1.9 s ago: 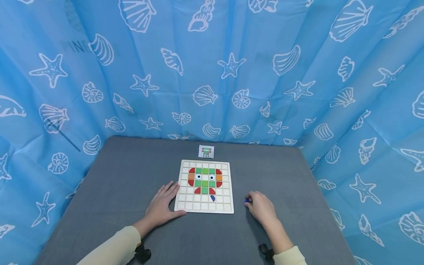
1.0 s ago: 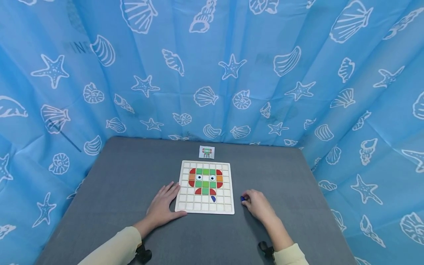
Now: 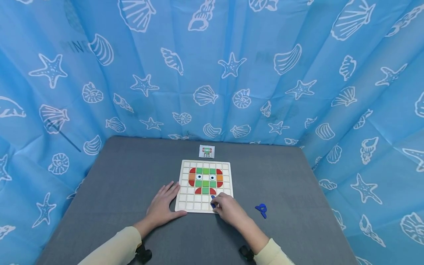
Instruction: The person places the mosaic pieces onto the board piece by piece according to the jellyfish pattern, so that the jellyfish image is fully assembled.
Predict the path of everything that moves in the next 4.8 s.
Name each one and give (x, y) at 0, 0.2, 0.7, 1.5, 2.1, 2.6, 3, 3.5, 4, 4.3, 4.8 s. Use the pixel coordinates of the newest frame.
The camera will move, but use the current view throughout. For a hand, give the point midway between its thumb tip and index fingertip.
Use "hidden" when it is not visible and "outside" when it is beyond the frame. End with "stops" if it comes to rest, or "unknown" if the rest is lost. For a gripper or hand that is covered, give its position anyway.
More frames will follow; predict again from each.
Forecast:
blue half-circle mosaic piece: (258, 208) (258, 208) (258, 207) (257, 207) (252, 204) (248, 208) (239, 199) (212, 197) (207, 198) stops
right hand: (216, 207) (216, 207) (237, 204) (263, 209) (255, 206) (252, 209) (241, 200) (214, 199) (209, 199) stops

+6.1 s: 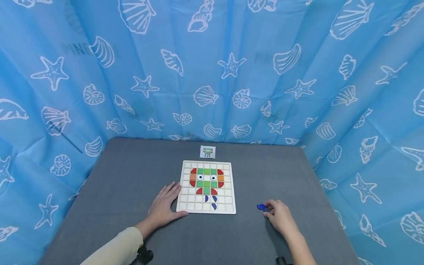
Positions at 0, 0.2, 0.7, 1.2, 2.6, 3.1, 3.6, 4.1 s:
blue half-circle mosaic piece: (266, 210) (265, 209) (264, 212) (260, 209) (206, 205) stops
right hand: (268, 210) (269, 210) (269, 215) (264, 210) (208, 207) (208, 207) (231, 199) (258, 203)

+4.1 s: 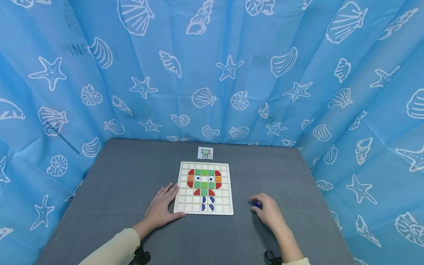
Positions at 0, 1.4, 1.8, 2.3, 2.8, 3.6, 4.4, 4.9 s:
blue half-circle mosaic piece: (258, 204) (269, 206) (266, 209) (265, 210) (260, 204) (214, 193) (198, 197) (196, 200)
right hand: (255, 204) (271, 210) (267, 211) (268, 212) (263, 205) (215, 194) (198, 200) (208, 197)

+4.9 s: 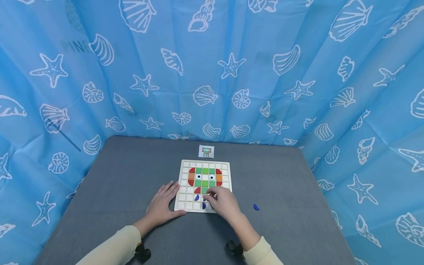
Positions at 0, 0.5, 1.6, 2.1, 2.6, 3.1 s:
blue half-circle mosaic piece: (256, 207) hidden hidden (255, 204) (237, 195) (221, 194)
right hand: (209, 195) (244, 198) (261, 207) (258, 204) (239, 197) (223, 196)

